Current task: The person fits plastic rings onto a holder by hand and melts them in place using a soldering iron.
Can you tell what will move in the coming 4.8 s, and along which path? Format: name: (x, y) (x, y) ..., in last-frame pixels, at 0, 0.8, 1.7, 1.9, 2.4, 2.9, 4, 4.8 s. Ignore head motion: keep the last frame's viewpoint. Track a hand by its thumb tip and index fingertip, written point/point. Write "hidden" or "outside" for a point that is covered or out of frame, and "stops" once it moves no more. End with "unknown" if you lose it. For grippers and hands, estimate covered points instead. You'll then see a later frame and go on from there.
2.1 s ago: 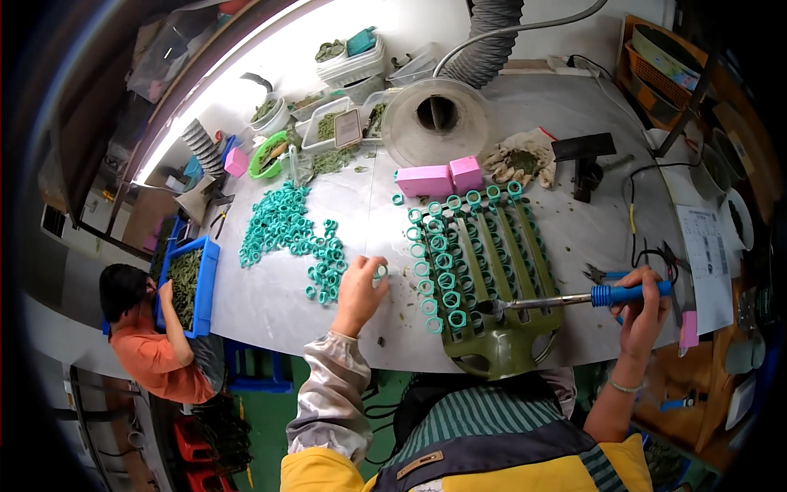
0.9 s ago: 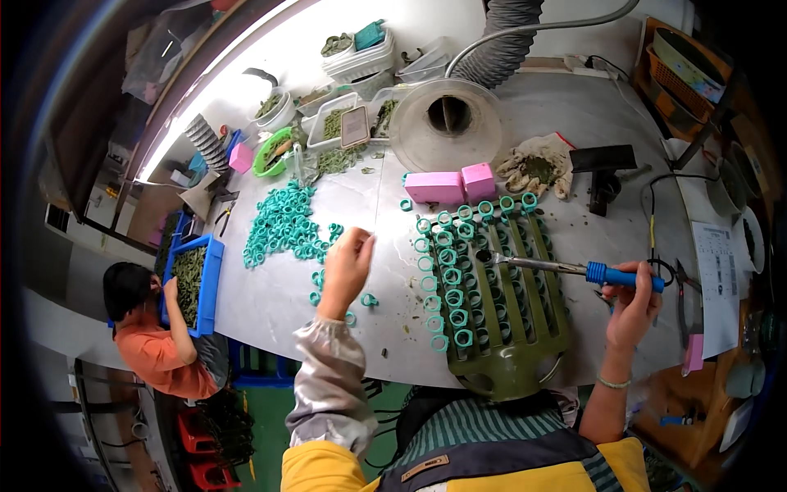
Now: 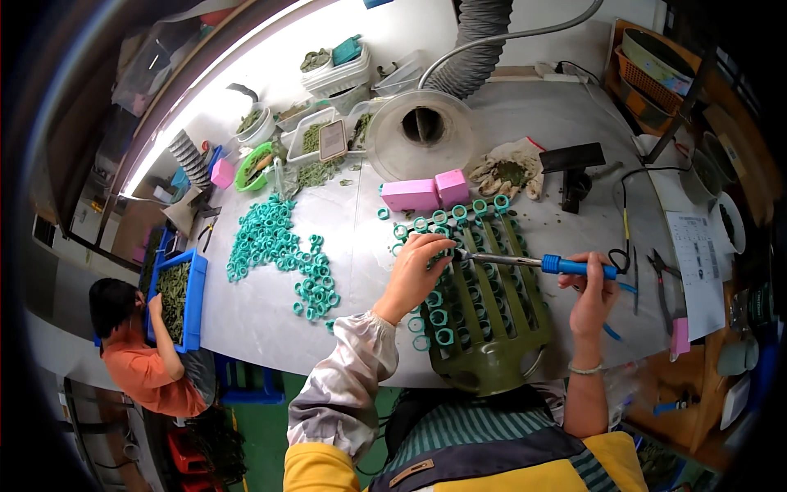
blue-handled soldering iron: (544, 263) (569, 277) (570, 280) (564, 280) (559, 285) (570, 293) (572, 296) (578, 303)
teal plastic ring: hidden (320, 274) (376, 262) (437, 271) (451, 272) stops
teal plastic ring: hidden hidden hidden hidden hidden (342, 285) (430, 295) (455, 288)
left hand: (447, 261)/(452, 245) (322, 274)/(321, 279) (382, 269)/(381, 251) (439, 283)/(446, 264) (452, 281)/(458, 263) (343, 289)/(344, 277) (427, 306)/(431, 285) (357, 295)/(369, 280)
right hand: (595, 256)/(576, 263) (627, 264)/(607, 271) (626, 268)/(607, 275) (617, 268)/(600, 274) (612, 271)/(595, 277) (627, 276)/(607, 288) (629, 280)/(610, 289) (634, 283)/(615, 295)

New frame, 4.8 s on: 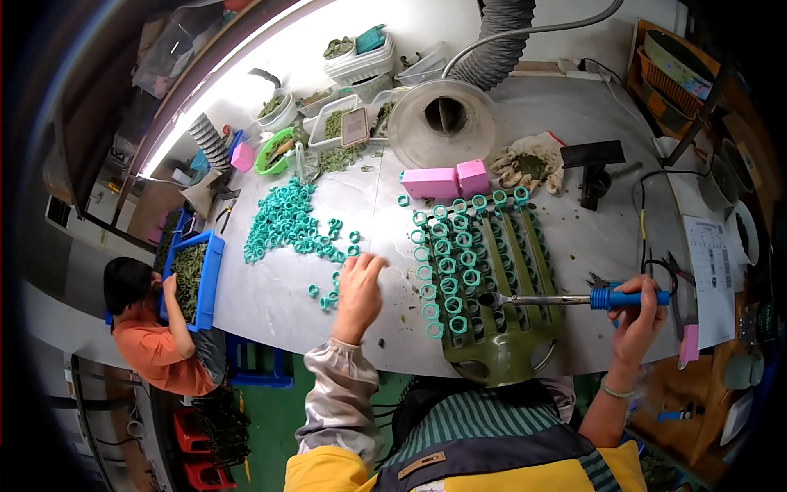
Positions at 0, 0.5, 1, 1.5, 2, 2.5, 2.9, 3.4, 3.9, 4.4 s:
blue-handled soldering iron: (592, 299) (592, 300) (586, 302) (597, 309) (598, 312) (599, 313) (588, 315) (612, 316) (618, 304) (612, 286)
teal plastic ring: hidden (379, 282) (475, 300) stops
teal plastic ring: hidden hidden hidden hidden (347, 287) (459, 317) (479, 319) stops
left hand: (372, 279)/(386, 265) (384, 292)/(384, 280) (474, 309)/(483, 289) (438, 290)/(443, 275) (353, 294)/(350, 280) (459, 327)/(468, 305) (476, 329)/(488, 310) (411, 312)/(411, 296) (400, 298)/(403, 287) (376, 290)/(383, 291)
right hand: (648, 282)/(628, 293) (650, 285)/(630, 297) (641, 287)/(623, 294) (654, 289)/(635, 303) (655, 292)/(635, 306) (655, 295)/(636, 306) (641, 296)/(622, 307) (667, 294)/(647, 308) (675, 288)/(654, 298) (668, 272)/(648, 281)

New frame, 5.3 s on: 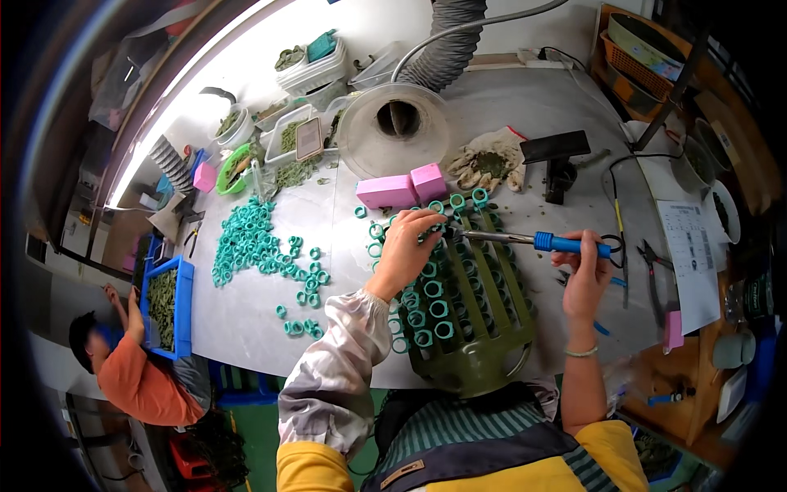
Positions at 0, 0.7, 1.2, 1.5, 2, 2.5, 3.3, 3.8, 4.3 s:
blue-handled soldering iron: (536, 240) (561, 253) (566, 259) (553, 256) (564, 262) (568, 269) (560, 272) (573, 278) (574, 285)
teal plastic ring: hidden (316, 248) (362, 240) (439, 245) stops
teal plastic ring: hidden hidden hidden hidden hidden (326, 270) (443, 265) (454, 262) (449, 262)
left hand: (439, 236)/(444, 218) (316, 258)/(319, 244) (365, 250)/(367, 231) (438, 252)/(444, 235) (447, 253)/(456, 232) (323, 277)/(331, 261) (443, 271)/(452, 251) (451, 269)/(460, 252) (315, 261)/(301, 263)
right hand: (589, 234)/(568, 240) (620, 245)/(599, 250) (625, 252)/(604, 256) (609, 248)/(588, 253) (620, 251)/(601, 257) (627, 258)/(607, 264) (618, 260)/(598, 265) (631, 265)/(612, 272) (633, 269)/(612, 279)

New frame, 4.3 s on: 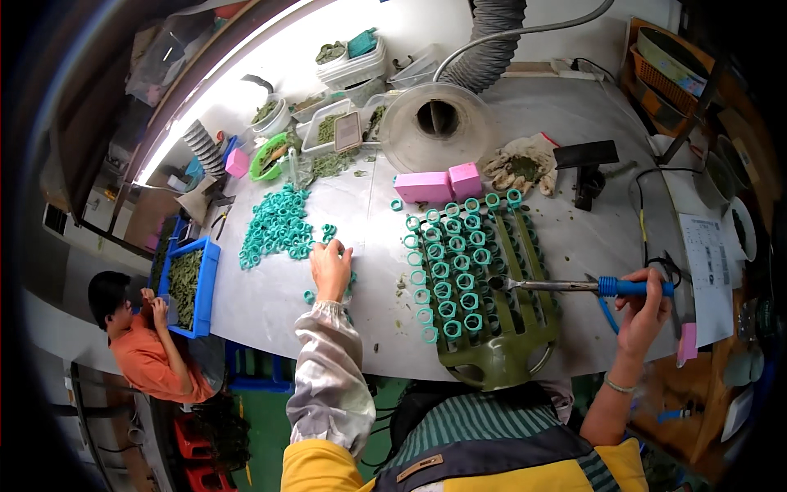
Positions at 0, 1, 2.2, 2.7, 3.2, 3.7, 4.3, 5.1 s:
blue-handled soldering iron: (599, 287) (608, 294) (602, 302) (612, 309) (615, 310) (619, 311) (599, 312) (635, 291)
teal plastic ring: (341, 251) (487, 276) stops
teal plastic ring: hidden hidden hidden hidden (356, 278) (363, 281) (495, 317) (497, 316)
left hand: (347, 250)/(333, 250) (461, 262)/(461, 250) (490, 305)/(499, 287) (349, 267)/(337, 262) (364, 279)/(351, 274) (373, 282)/(366, 273) (496, 326)/(505, 308) (356, 308)/(345, 293)
right hand: (654, 274)/(634, 283) (662, 279)/(644, 288) (657, 288)/(639, 295) (668, 292)/(649, 301) (671, 294)/(652, 301) (675, 295)/(656, 303) (654, 297)/(636, 305) (687, 284)/(667, 289)

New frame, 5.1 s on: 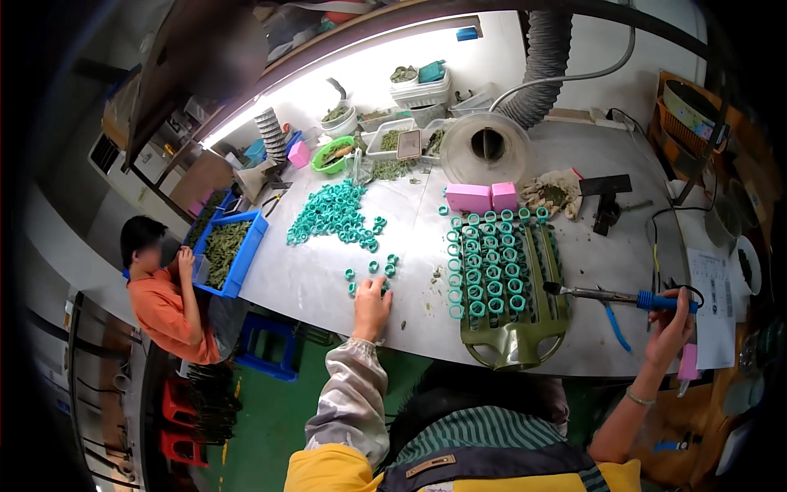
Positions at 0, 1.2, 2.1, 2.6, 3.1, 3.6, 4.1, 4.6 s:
blue-handled soldering iron: (638, 299) (597, 247) (619, 269) (617, 269) (608, 265) (621, 278) (623, 280) (610, 278)
teal plastic ring: (384, 287) (522, 230) stops
teal plastic ring: hidden hidden (398, 269) (489, 243) (526, 243) stops
teal plastic ring: hidden hidden hidden hidden hidden (346, 260) (439, 246) (532, 255)
left hand: (390, 294)/(383, 278) (522, 238)/(529, 225) (408, 270)/(401, 269) (487, 255)/(493, 238) (522, 252)/(531, 238) (352, 263)/(344, 255) (442, 253)/(434, 249) (530, 264)/(537, 249)
right hand: (685, 292)/(668, 299) (638, 244)/(623, 248) (665, 263)/(649, 269) (661, 264)/(645, 271) (651, 262)/(636, 266) (668, 273)/(651, 278) (670, 274)/(653, 279) (655, 276)/(638, 281)

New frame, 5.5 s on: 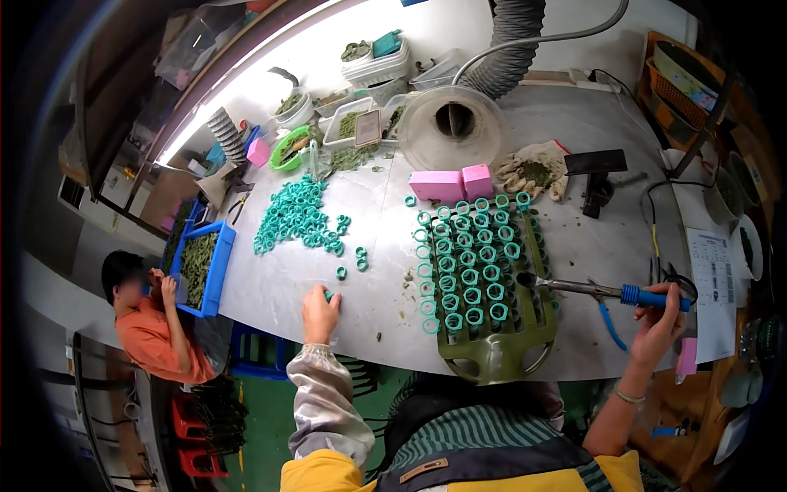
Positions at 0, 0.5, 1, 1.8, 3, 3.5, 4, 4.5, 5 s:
blue-handled soldering iron: (621, 294) (624, 295) (627, 296) (626, 299) (627, 305) (628, 308) (629, 309) (633, 313) (638, 320)
teal plastic ring: (330, 295) (362, 280) (368, 274) (426, 276) (514, 269) stops
teal plastic ring: hidden hidden hidden hidden (360, 268) (499, 292) (520, 289) stops
teal plastic ring: hidden hidden hidden (343, 274) (343, 274) (343, 274) (343, 274) (339, 271) (457, 296)
left hand: (331, 299)/(323, 294) (363, 279)/(368, 267) (379, 281)/(370, 279) (425, 285)/(432, 266) (358, 274)/(360, 258) (495, 300)/(508, 280) (516, 301)/(527, 284) (343, 277)/(339, 268) (456, 304)/(462, 287)
right hand: (677, 289)/(654, 294) (678, 291)/(658, 295) (681, 291)/(661, 295) (681, 296)/(661, 300) (682, 299)/(663, 302) (681, 301)/(662, 306) (681, 301)/(663, 306) (686, 305)/(667, 309) (692, 311)/(673, 318)

